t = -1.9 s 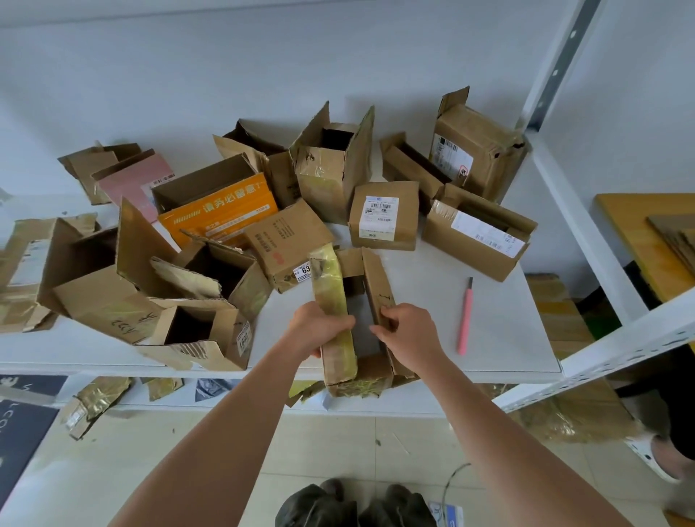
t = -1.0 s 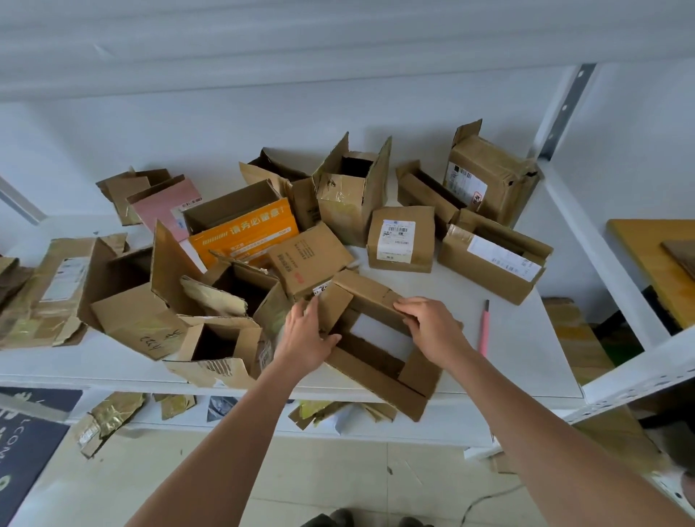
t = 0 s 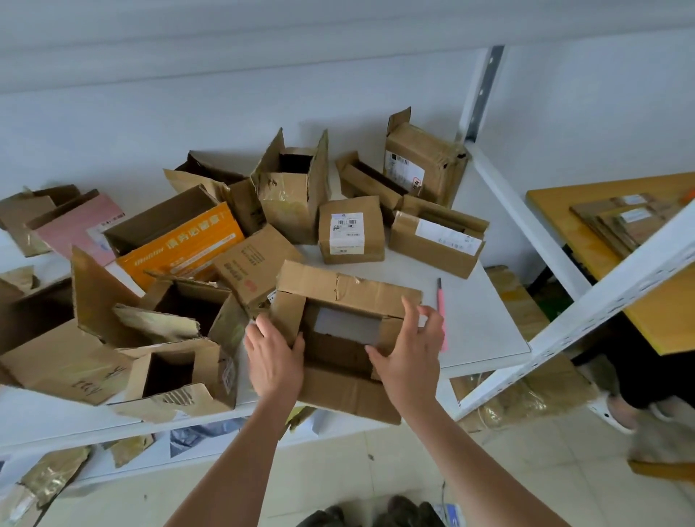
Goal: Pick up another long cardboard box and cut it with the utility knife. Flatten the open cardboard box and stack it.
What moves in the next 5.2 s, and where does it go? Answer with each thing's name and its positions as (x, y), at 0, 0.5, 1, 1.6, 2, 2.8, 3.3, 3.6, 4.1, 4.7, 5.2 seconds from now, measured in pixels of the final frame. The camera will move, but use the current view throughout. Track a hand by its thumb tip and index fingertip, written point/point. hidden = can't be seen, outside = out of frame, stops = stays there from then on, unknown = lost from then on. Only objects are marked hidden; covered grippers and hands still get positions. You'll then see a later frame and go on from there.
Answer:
long cardboard box with yellow tape: (342, 339) (354, 315) (367, 337) (369, 339) (383, 304) (369, 301) (372, 301) (381, 302) (380, 289) (395, 305) (367, 280)
left hand: (299, 336)/(267, 320) (302, 317)/(272, 303) (279, 385)/(285, 326) (305, 310)/(307, 331) (285, 268)/(313, 285) (304, 274)/(292, 278) (303, 266)/(287, 279) (341, 292)/(297, 285) (318, 324)/(335, 299) (347, 349)/(342, 337) (295, 329)/(284, 325)
right hand: (363, 343)/(402, 298) (425, 317)/(433, 267) (455, 321)/(430, 283) (423, 295)/(426, 286) (462, 234)/(440, 243) (413, 284)/(434, 270) (430, 273)/(438, 280) (458, 274)/(461, 277) (467, 288)/(449, 272) (445, 294)/(448, 285) (439, 252)/(441, 241)

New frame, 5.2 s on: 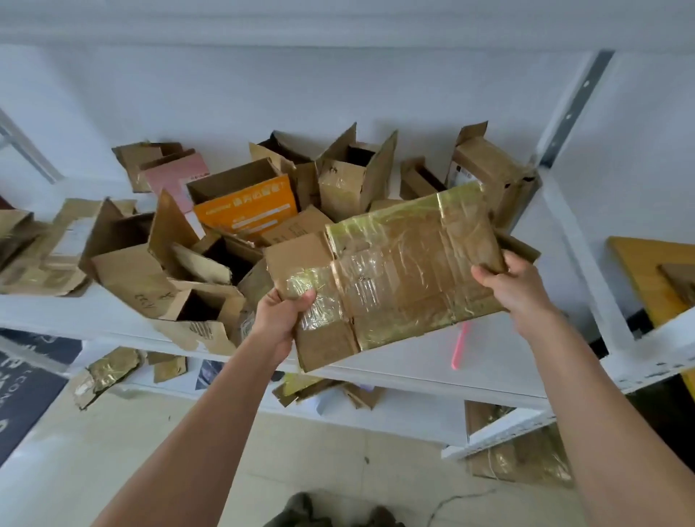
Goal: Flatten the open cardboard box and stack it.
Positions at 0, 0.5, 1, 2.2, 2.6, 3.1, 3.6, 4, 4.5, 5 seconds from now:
long cardboard box with yellow tape: (391, 274) (216, 218) outside (77, 243) (79, 241) (85, 216) stops
small cardboard box with white shipping label: (141, 161) (141, 161) (141, 161) (141, 161) (141, 161) (141, 161) (134, 168) (79, 148) outside (55, 212)
left hand: (314, 299)/(305, 292) (139, 304)/(141, 293) outside (36, 267)/(48, 250) (38, 268)/(48, 248) (62, 191)/(57, 164) (116, 207)/(109, 186) (52, 177)/(59, 170) outside outside
right hand: (470, 265)/(476, 255) (227, 260)/(261, 252) outside/(46, 266) (93, 254)/(105, 243) (90, 254)/(111, 240) (107, 176)/(105, 155) (127, 167)/(126, 169) (97, 167)/(83, 161) (2, 200)/outside (90, 263)/(67, 236)

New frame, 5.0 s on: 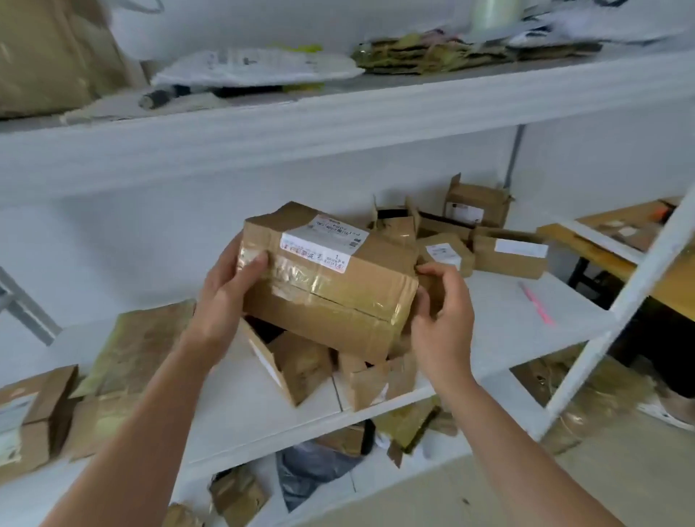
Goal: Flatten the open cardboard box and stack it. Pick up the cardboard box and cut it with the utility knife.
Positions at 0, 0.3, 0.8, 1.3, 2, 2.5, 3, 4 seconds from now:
small cardboard box with white shipping label: (326, 280) (484, 331) (508, 326) (495, 331) (496, 334) (496, 335) (496, 337) (503, 332)
pink utility knife: (535, 304) (535, 304) (535, 304) (538, 301) (540, 291) (503, 298) (500, 305) (586, 340)
left hand: (264, 252)/(272, 235) (444, 293)/(429, 284) (483, 300)/(451, 304) (497, 316)/(465, 310) (500, 319)/(477, 329) (503, 317)/(482, 328) stops
right hand: (418, 290)/(414, 268) (585, 288)/(565, 310) (565, 306)/(566, 316) (551, 304)/(554, 322) (550, 278)/(553, 276) (503, 287)/(502, 286) (498, 291)/(494, 288) (577, 326)/(586, 328)

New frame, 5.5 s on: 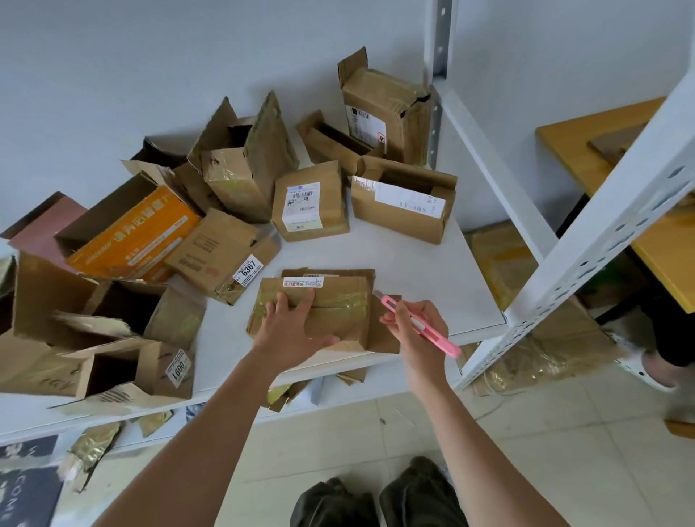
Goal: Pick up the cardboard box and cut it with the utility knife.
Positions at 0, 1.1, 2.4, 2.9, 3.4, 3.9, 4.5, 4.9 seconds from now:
small cardboard box with white shipping label: (317, 310) (314, 311) (347, 340) (342, 344) (324, 313) (322, 314) (322, 315) (319, 323)
pink utility knife: (419, 325) (405, 333) (410, 311) (402, 320) (418, 319) (412, 315) (412, 344) (422, 314)
left hand: (338, 334)/(309, 287) (337, 334)/(310, 286) (321, 322)/(317, 304) (362, 360)/(331, 277) (334, 327)/(336, 288) (337, 324)/(336, 288) (332, 324)/(336, 289) (341, 331)/(335, 309)
right hand: (397, 305)/(399, 312) (385, 310)/(386, 319) (401, 280)/(402, 285) (392, 293)/(395, 300) (398, 290)/(403, 299) (395, 290)/(397, 297) (392, 314)/(398, 328) (419, 290)/(419, 291)

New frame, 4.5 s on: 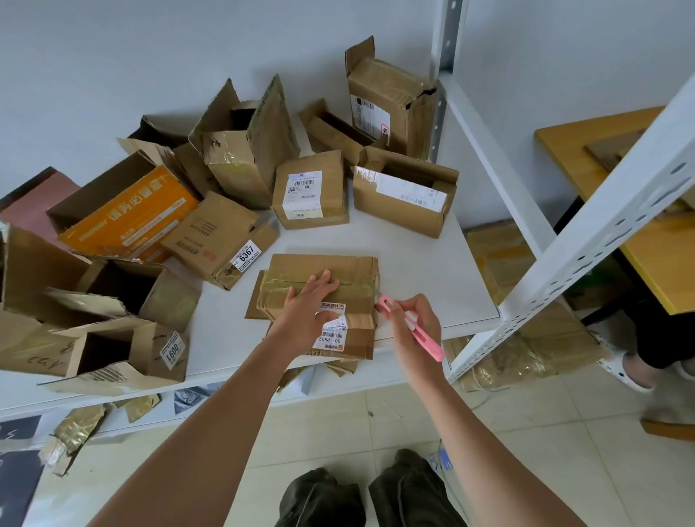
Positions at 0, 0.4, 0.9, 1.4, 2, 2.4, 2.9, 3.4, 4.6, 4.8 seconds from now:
small cardboard box with white shipping label: (320, 302) (317, 309) (287, 317) (275, 316) (303, 313) (309, 300) (305, 308) (304, 319) (285, 285) (276, 294)
pink utility knife: (413, 329) (423, 301) (402, 283) stops
left hand: (330, 311)/(335, 277) (339, 318)/(333, 296) (297, 315)/(245, 290) (294, 320)/(270, 321) (292, 324)/(277, 317) (307, 304)/(271, 302) (263, 322)/(255, 314) (274, 319)/(250, 296) (254, 281)/(184, 262) (266, 312)/(206, 300)
right hand: (391, 302)/(396, 316) (418, 280)/(417, 281) (335, 285)/(324, 266) (305, 294)/(307, 282) (353, 273)/(356, 295) (360, 287)/(365, 309) (368, 299)/(366, 305) (334, 311)/(333, 302) (329, 252)/(326, 264) (327, 266)/(325, 282)

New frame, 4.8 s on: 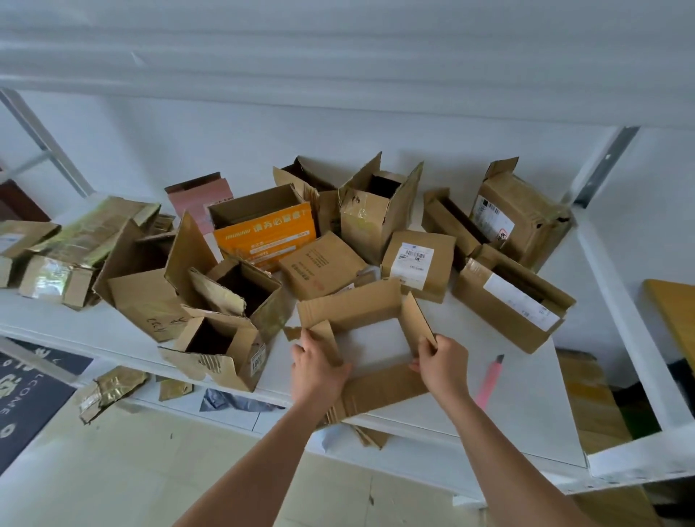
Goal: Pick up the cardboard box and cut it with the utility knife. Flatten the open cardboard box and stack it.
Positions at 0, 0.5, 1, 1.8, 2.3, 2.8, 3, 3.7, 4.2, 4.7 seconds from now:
small cardboard box with white shipping label: (367, 348) (368, 333) (368, 335) (368, 366) (370, 361) (322, 273) (210, 273) outside (54, 239) (91, 252)
left hand: (353, 361)/(303, 328) (304, 346)/(304, 296) (308, 345)/(294, 323) (324, 395)/(312, 355) (298, 344)/(306, 338) (242, 308)/(249, 299) (131, 323)/(135, 311) outside (1, 258)/(13, 244) (74, 269)/(83, 253)
right hand: (421, 341)/(416, 355) (426, 339)/(424, 308) (441, 358)/(434, 343) (375, 379)/(389, 346) (384, 369)/(399, 338) (354, 299)/(412, 280) (249, 295)/(295, 254) (29, 309)/(50, 267) (74, 251)/(95, 232) (100, 267)/(123, 253)

